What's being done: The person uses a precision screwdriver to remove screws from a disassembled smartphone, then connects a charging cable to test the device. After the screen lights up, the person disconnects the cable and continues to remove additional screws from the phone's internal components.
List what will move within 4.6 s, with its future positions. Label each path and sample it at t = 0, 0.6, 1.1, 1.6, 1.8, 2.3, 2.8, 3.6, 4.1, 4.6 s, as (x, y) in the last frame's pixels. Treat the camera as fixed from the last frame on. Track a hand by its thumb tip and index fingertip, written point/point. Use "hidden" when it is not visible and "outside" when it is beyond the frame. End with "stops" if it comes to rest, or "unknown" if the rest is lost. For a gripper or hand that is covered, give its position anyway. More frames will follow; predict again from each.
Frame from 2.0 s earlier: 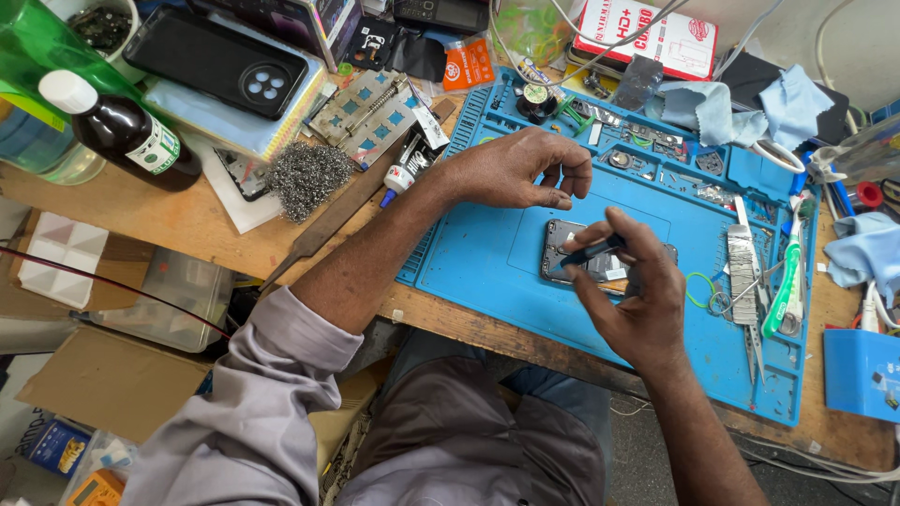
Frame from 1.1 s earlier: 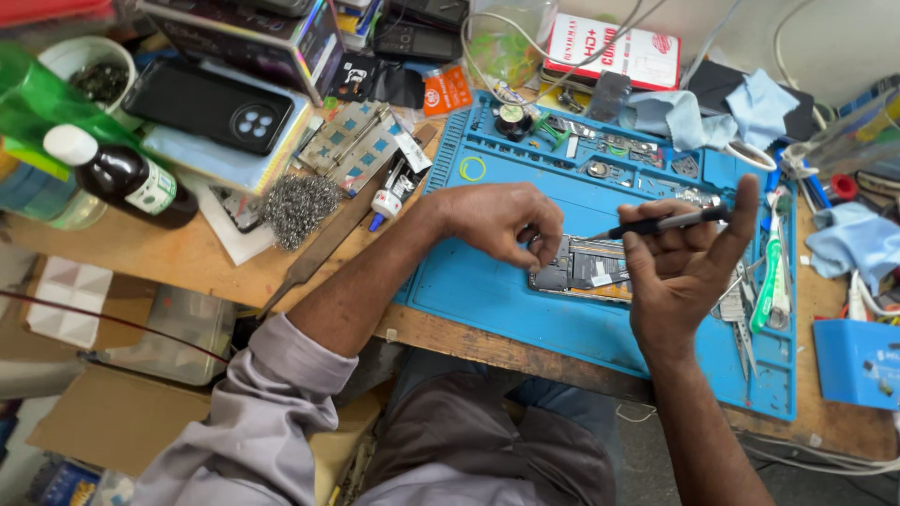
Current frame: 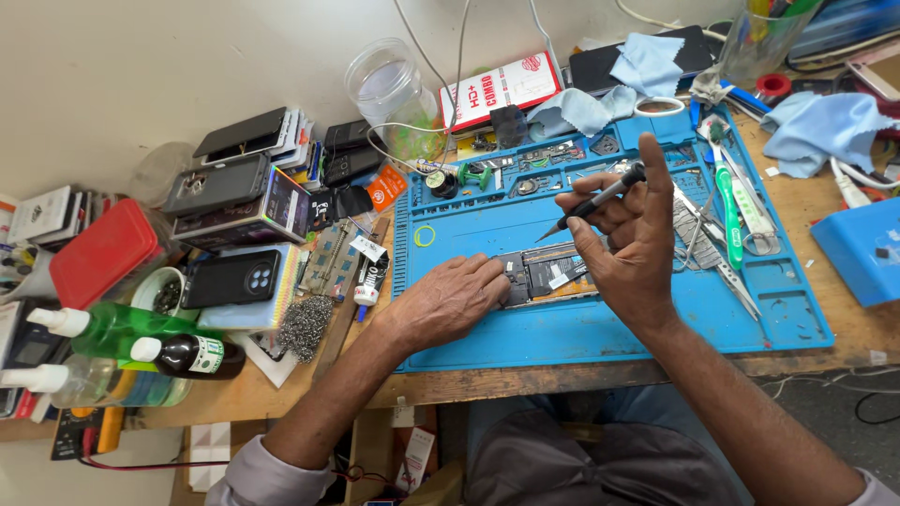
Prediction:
black and silver precision screwdriver: (595, 201) (588, 205) (594, 204) (604, 201) (604, 199) (611, 197) (612, 195) (603, 198) (573, 224) (575, 225)
left hand: (493, 299)/(491, 293) (496, 296)/(489, 291) (496, 301)/(509, 269) (487, 308)/(530, 277) (489, 303)/(527, 276) (489, 300)/(523, 267) (489, 301)/(522, 268) (490, 281)/(532, 252) (538, 313)/(507, 253) (537, 312)/(508, 258)
right hand: (573, 225)/(646, 141) (573, 226)/(641, 142) (576, 222)/(648, 147) (584, 217)/(659, 145) (585, 216)/(661, 146) (590, 214)/(672, 146) (595, 210)/(682, 146) (589, 210)/(665, 143) (564, 234)/(613, 166) (564, 234)/(611, 171)

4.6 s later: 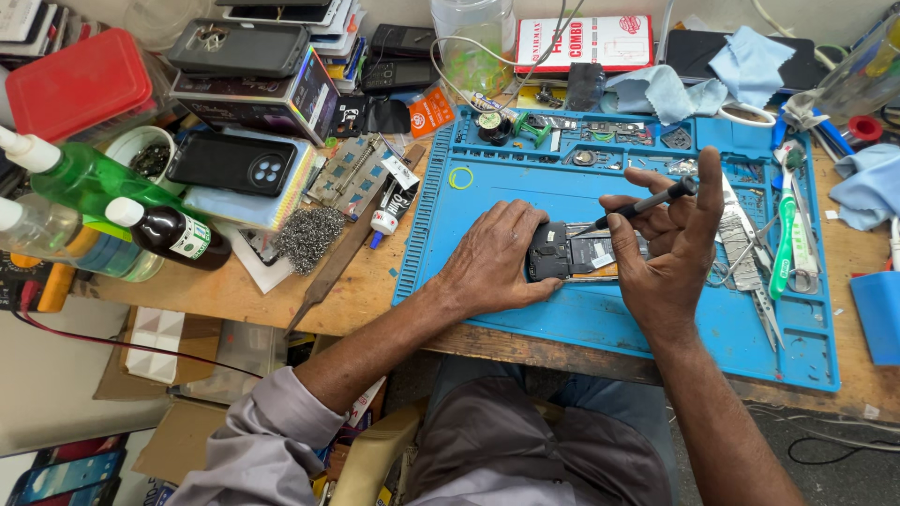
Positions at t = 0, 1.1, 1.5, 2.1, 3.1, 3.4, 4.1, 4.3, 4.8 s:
black and silver precision screwdriver: (636, 209) (647, 206) (657, 202) (668, 198) (749, 210) (738, 272) (733, 319) (731, 318) (725, 320)
disassembled smartphone: (593, 253) (596, 255) (595, 254) (593, 254) (599, 254) (600, 255) (579, 270) stops
small black phone cover plate: (550, 252) (554, 257) (555, 260) (550, 255) (482, 177) (485, 190) stops
left hand: (554, 286)/(540, 224) (557, 290)/(561, 226) (554, 294)/(571, 236) (553, 283)/(564, 218) (523, 253)/(521, 192) (553, 299)/(547, 216) (505, 304)/(515, 266) (502, 303)/(513, 268) (497, 308)/(510, 273)
right hand: (614, 217)/(706, 164) (620, 213)/(724, 163) (635, 207)/(751, 162) (637, 203)/(756, 164) (742, 197)/(766, 143) (739, 247)/(738, 208) (747, 289)/(741, 271) (742, 292)/(737, 274) (737, 294)/(733, 274)

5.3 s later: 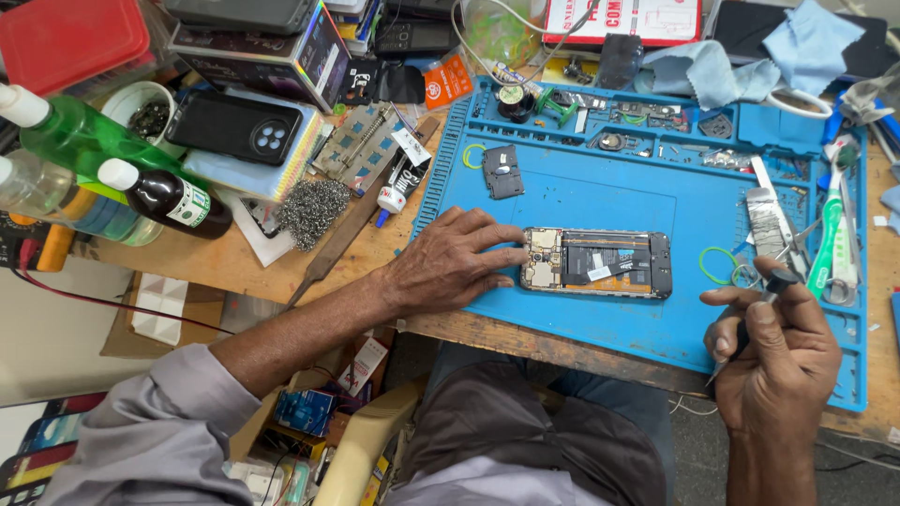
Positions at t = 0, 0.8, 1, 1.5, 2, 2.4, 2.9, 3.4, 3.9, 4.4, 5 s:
black and silver precision screwdriver: (747, 327) (743, 329) (742, 328) (741, 331) (750, 286) (720, 308) (690, 331) (700, 356) (719, 277) stops
disassembled smartphone: (596, 263) (596, 263) (596, 263) (596, 263) (596, 263) (606, 252) (629, 177) (613, 170) (620, 183) (629, 188) (631, 190)
left hand: (507, 290)/(524, 260) (504, 292)/(522, 256) (507, 292)/(524, 252) (531, 292)/(553, 247) (533, 302)/(545, 218) (544, 272)/(577, 201) (640, 164)/(643, 146) (621, 167)/(625, 144) (635, 175)/(640, 157) (642, 183)/(652, 154) (641, 183)/(651, 148)
right hand: (760, 299)/(758, 279) (756, 301)/(757, 280) (756, 301)/(757, 278) (755, 301)/(753, 270) (733, 288)/(745, 250) (669, 244)/(669, 210) (654, 185)/(644, 178) (692, 368)/(689, 341) (680, 176)/(689, 146) (660, 161)/(659, 117) (668, 172)/(656, 117)

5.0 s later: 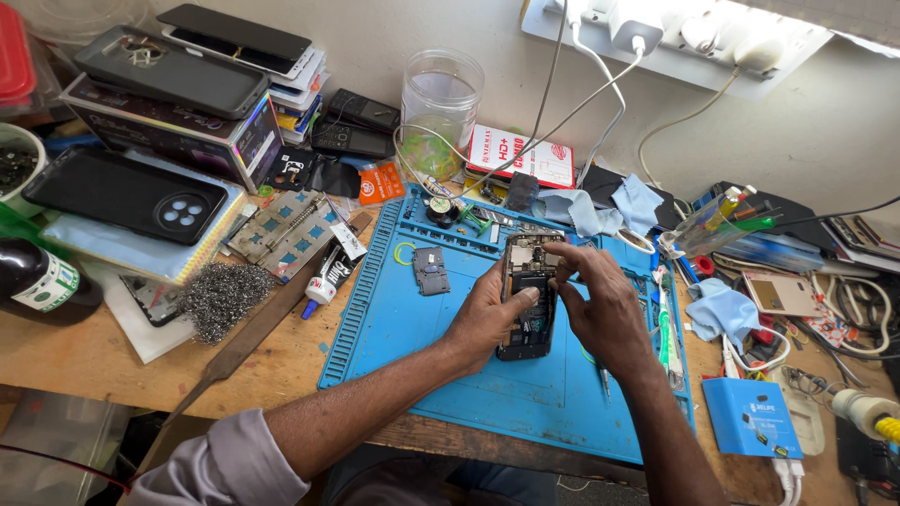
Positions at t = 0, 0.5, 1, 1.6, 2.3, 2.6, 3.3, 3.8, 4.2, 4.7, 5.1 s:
disassembled smartphone: (529, 297) (529, 303) (529, 306) (533, 309) (534, 309) (532, 308) (538, 315) (539, 316) stops
left hand: (536, 291)/(541, 264) (536, 296)/(537, 262) (537, 302)/(537, 262) (539, 291)/(546, 268) (537, 291)/(546, 269) (533, 284)/(545, 267) (537, 291)/(548, 274) (546, 305)/(550, 279) (551, 311)/(551, 278) (548, 306)/(552, 281) (548, 320)/(552, 281)
right hand: (556, 285)/(549, 244) (553, 291)/(557, 251) (553, 289)/(543, 232) (578, 298)/(593, 273) (547, 320)/(553, 289) (543, 320)/(549, 296) (569, 291)/(578, 267) (563, 295)/(572, 273) (569, 296)/(578, 277) (562, 292)/(573, 272) (561, 289)/(569, 272)

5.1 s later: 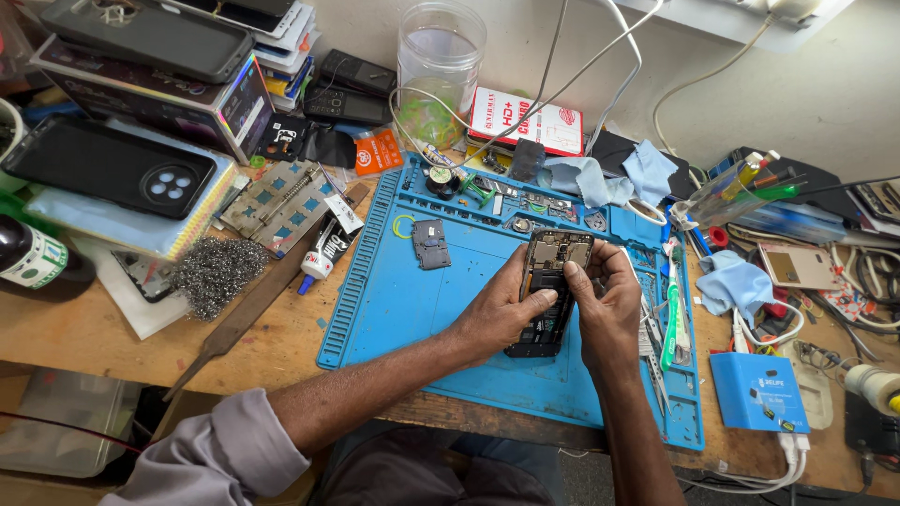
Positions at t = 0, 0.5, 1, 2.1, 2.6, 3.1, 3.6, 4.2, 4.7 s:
left hand: (552, 294)/(557, 254) (552, 285)/(564, 239) (556, 293)/(562, 229) (555, 294)/(565, 230) (548, 296)/(568, 237) (552, 296)/(569, 234) (554, 295)/(571, 236) (550, 294)/(571, 243) (543, 291)/(562, 241)
right hand: (566, 262)/(575, 244) (552, 272)/(570, 240) (556, 275)/(569, 233) (574, 272)/(589, 230) (556, 261)/(592, 208) (553, 263)/(589, 210) (551, 263)/(587, 210) (542, 260)/(573, 213) (539, 255)/(564, 209)

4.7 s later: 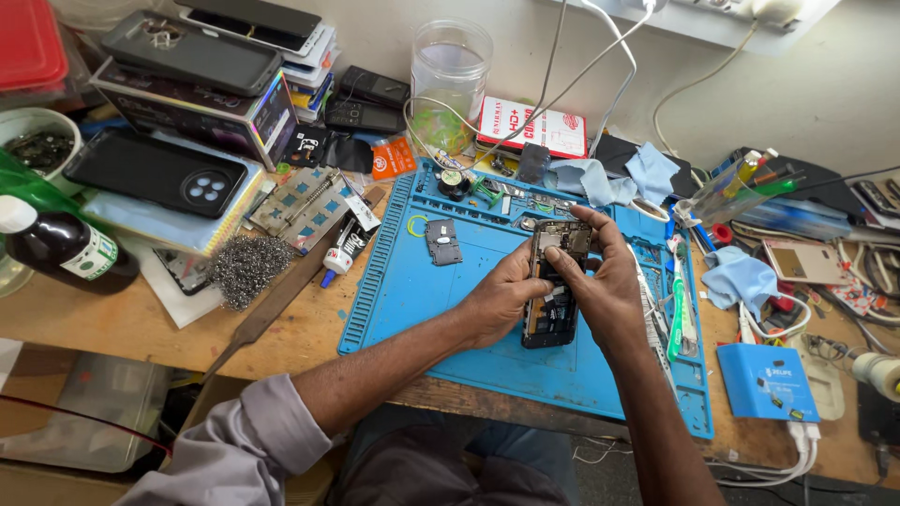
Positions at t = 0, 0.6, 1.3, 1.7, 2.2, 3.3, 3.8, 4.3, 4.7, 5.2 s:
disassembled smartphone: (555, 284) (533, 248) (548, 248) (454, 298) (425, 269) (607, 415) (557, 333) (518, 313) (517, 299) (502, 300)
white charging cable: hidden (780, 480) (780, 480) (780, 480) (689, 462) (596, 466) (574, 483) (608, 420) (601, 465) (544, 459)
left hand: (551, 288)/(568, 240) (521, 248)/(530, 204) (537, 260)/(557, 242) (433, 250)/(467, 262) (382, 246)/(408, 257) (607, 336)/(610, 364) (547, 252)/(568, 276) (488, 259)/(515, 256) (465, 260)/(482, 258) (514, 323)/(485, 269)
right hand: (545, 253)/(569, 209) (560, 308)/(560, 282) (575, 298)/(562, 289) (558, 412)/(564, 385) (644, 473)/(657, 462) outside outside outside (600, 375)/(594, 363) (558, 363)/(547, 343)

